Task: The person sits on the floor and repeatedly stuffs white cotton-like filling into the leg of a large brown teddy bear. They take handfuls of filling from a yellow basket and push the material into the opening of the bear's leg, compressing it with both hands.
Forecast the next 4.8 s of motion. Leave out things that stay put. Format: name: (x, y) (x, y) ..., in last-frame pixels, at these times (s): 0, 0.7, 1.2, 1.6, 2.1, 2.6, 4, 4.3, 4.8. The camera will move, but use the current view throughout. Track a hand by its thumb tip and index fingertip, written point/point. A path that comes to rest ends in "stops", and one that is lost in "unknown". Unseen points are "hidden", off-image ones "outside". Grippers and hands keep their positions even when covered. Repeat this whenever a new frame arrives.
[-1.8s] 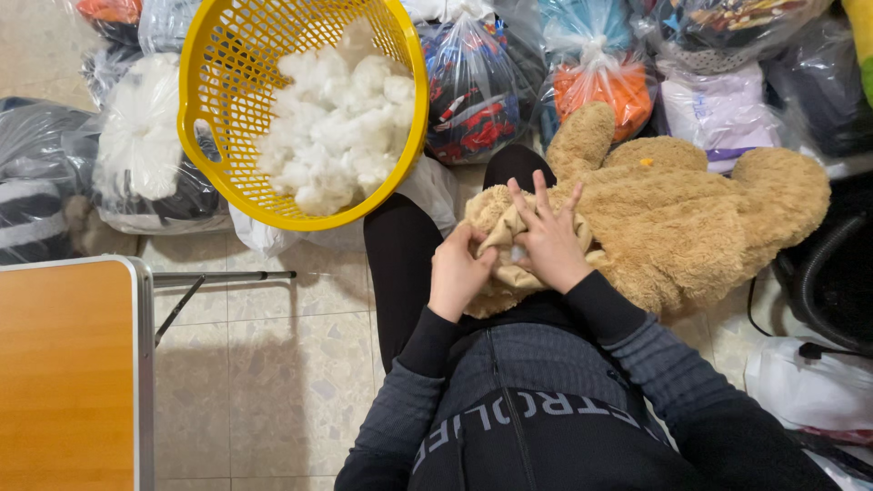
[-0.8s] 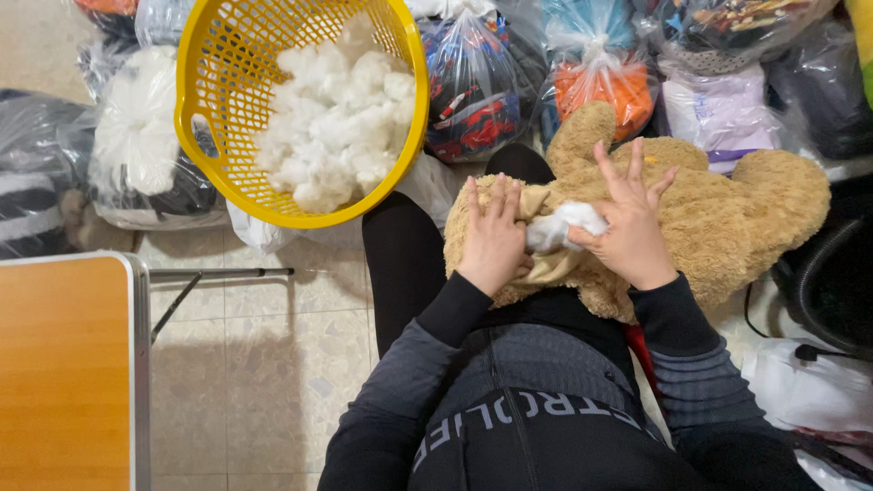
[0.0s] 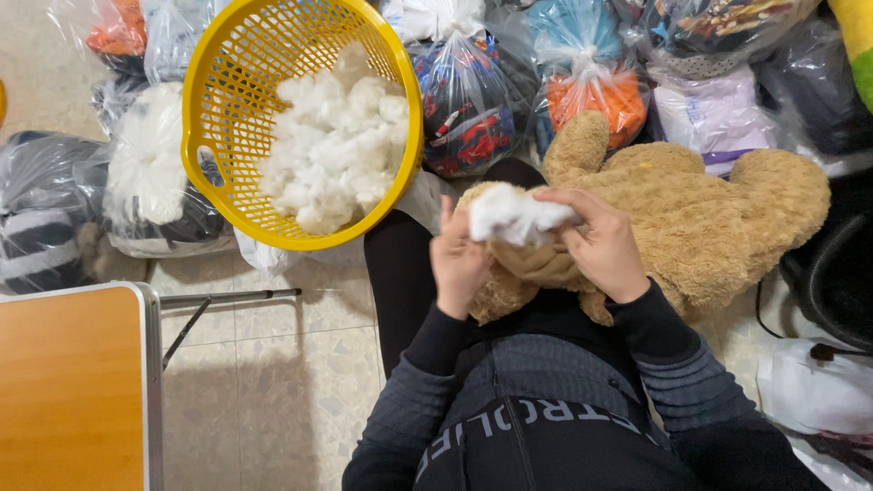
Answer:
clump of white stuffing: (516, 215) (418, 163) hidden hidden hidden hidden hidden hidden hidden
clump of white stuffing: hidden hidden hidden hidden hidden (538, 246) (531, 262) (534, 255) (527, 247)
left hand: (484, 226)/(502, 214) (414, 178)/(412, 166) (422, 198)/(420, 185) (472, 240)/(454, 224) (497, 256)/(498, 242) (459, 252)/(456, 247) (503, 242)/(491, 249) (486, 250)/(477, 257) (479, 256)/(472, 238)
right hand: (563, 225)/(543, 195) (475, 235)/(469, 184) (487, 215)/(485, 206) (532, 249)/(531, 242) (537, 257)/(531, 246) (534, 257)/(540, 244) (529, 257)/(542, 260) (530, 264)/(547, 249) (529, 259)/(541, 238)

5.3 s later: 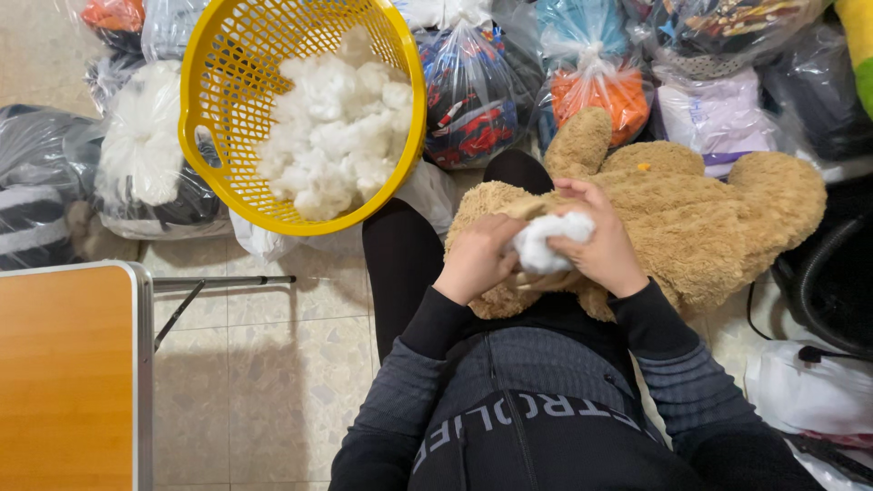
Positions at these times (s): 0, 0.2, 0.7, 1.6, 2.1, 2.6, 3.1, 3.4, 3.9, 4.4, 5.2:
clump of white stuffing: (550, 239) (537, 232) (519, 214) (459, 202) (337, 140) hidden hidden hidden hidden hidden hidden
clump of white stuffing: hidden hidden hidden (520, 227) (526, 237) (532, 253) (540, 245) (557, 233) (545, 235) (331, 132) hidden
left hand: (516, 252)/(526, 224) (503, 236)/(509, 211) (475, 212)/(474, 200) (455, 228)/(440, 215) (347, 172)/(299, 160) (513, 243)/(493, 248) (486, 243)/(470, 255) (483, 247)/(467, 251) (545, 267)/(534, 208) (324, 171)/(323, 155) (495, 244)/(501, 227)
right hand: (546, 242)/(555, 211) (549, 240)/(551, 193) (564, 233)/(566, 190) (515, 247)/(520, 185) (529, 258)/(534, 230) (534, 274)/(532, 245) (541, 259)/(548, 242) (565, 242)/(572, 222) (529, 259)/(533, 239) (534, 254)/(534, 247) (529, 261)/(527, 231)

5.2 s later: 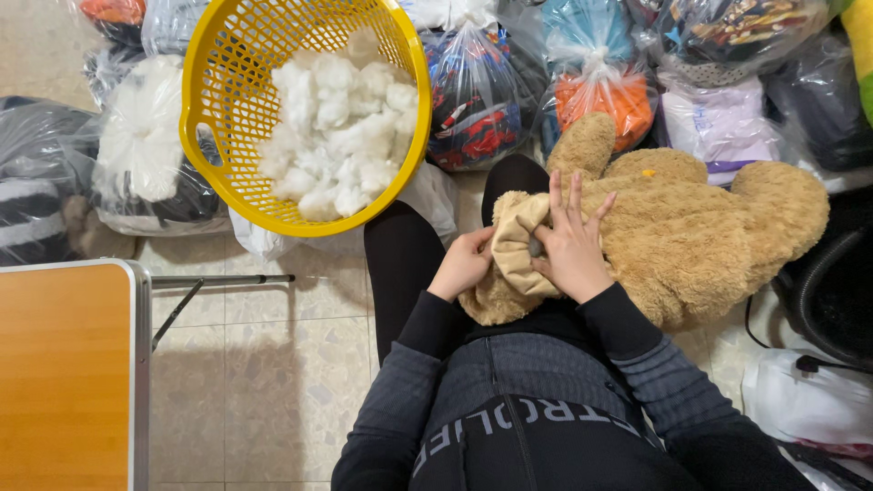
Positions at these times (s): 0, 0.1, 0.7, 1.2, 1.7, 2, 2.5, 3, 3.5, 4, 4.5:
large brown teddy bear: (655, 236) (656, 236) (654, 233) (655, 236) (651, 227) (650, 230) (653, 233) (653, 232) (654, 228) (646, 229) (651, 217)
small tuft of white stuffing: (536, 247) (537, 248) (577, 233) (460, 200) (258, 116) hidden hidden hidden hidden hidden hidden
left hand: (498, 244)/(504, 227) (499, 247)/(507, 236) (457, 219)/(442, 200) (446, 201)/(444, 186) (451, 227)/(432, 207) (506, 269)/(492, 244) (496, 236)/(468, 195) (459, 226)/(455, 211) (526, 249)/(517, 235) (491, 263)/(492, 220) (439, 249)/(443, 212)
right hand: (531, 262)/(530, 232) (532, 260)/(532, 237) (570, 254)/(572, 224) (520, 255)/(527, 219) (530, 258)/(528, 248) (579, 253)/(572, 244) (546, 273)/(542, 256) (532, 270)/(540, 238) (540, 253)/(556, 202) (625, 214)/(633, 196) (615, 212)/(614, 214)

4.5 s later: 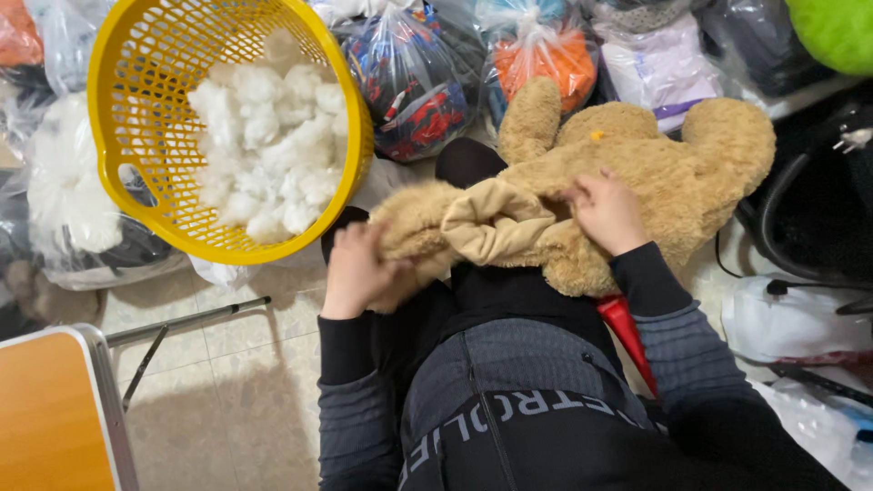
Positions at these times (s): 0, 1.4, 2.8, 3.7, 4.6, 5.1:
large brown teddy bear: (600, 191) (596, 40) (434, 204) (428, 240) (466, 214) (433, 236)
left hand: (393, 254)/(391, 215) (447, 194)/(415, 158) (368, 331)/(333, 290) (346, 373)/(351, 352) (417, 231)/(421, 219) (369, 275)/(352, 251)
right hand: (567, 188)/(567, 190) outside (440, 258)/(421, 189) (424, 241)/(414, 246) (500, 199)/(497, 167) (477, 209)/(470, 144)

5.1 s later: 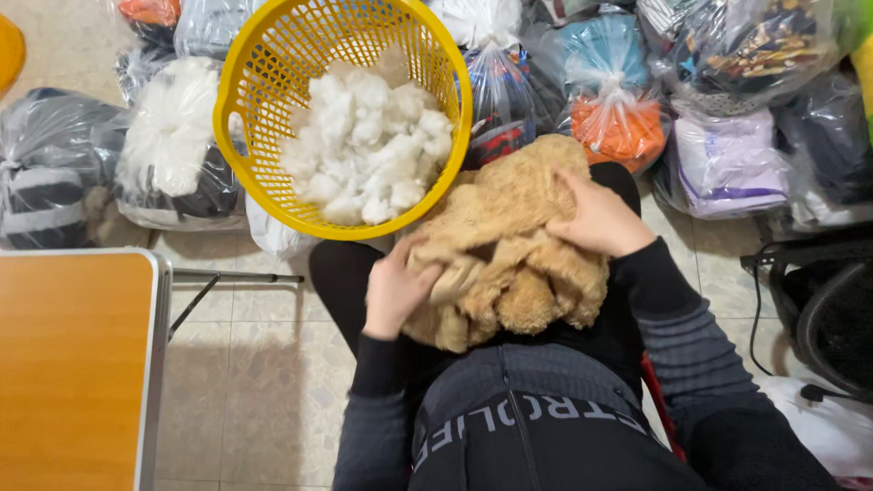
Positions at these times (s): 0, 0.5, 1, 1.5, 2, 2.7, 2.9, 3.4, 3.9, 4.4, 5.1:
small tuft of white stuffing: hidden hidden (503, 224) (503, 224) (512, 224) (487, 229) (467, 215) (485, 227) (400, 147) hidden hidden
left hand: (440, 262)/(427, 239) (457, 254)/(441, 211) (459, 193)/(458, 185) (503, 247)/(489, 212) (502, 243)/(499, 234) (474, 237)/(470, 231) (439, 210)/(443, 210) (474, 235)/(481, 218) (365, 198)/(353, 182) (479, 224)/(481, 208) (502, 225)/(511, 202)
right hand: (548, 225)/(553, 167) (485, 283)/(475, 255) (516, 286)/(536, 271) (534, 236)/(527, 199) (521, 244)/(508, 216) (493, 259)/(499, 218) (490, 252)/(493, 213) (500, 241)/(505, 217) (503, 237)/(509, 206) (504, 231)/(508, 199) (504, 251)/(516, 183)

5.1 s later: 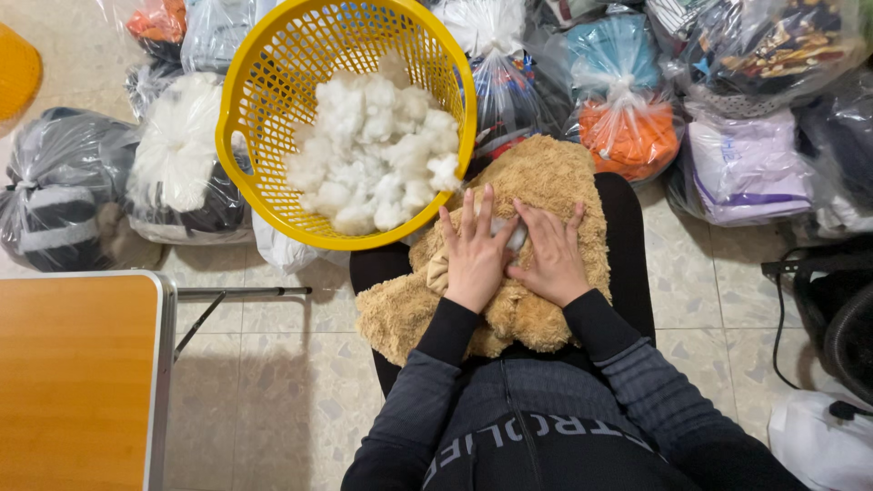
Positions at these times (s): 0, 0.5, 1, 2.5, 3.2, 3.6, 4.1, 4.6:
clump of white stuffing: (510, 233) (496, 244) (492, 243) (491, 264) (367, 206) (310, 193) (303, 188) (303, 188)
left hand: (506, 244)/(514, 221) (482, 249)/(480, 251) (468, 257)/(473, 237) (500, 281)/(493, 237) (379, 204)/(365, 190) (327, 200)/(302, 198) (468, 251)/(473, 232) (498, 257)/(501, 244)
right hand: (508, 270)/(519, 203) (495, 273)/(508, 220) (502, 272)/(516, 236) (495, 290)/(501, 270) (513, 268)/(519, 246) (515, 270)/(520, 243) (502, 276)/(522, 226) (510, 282)/(520, 224)

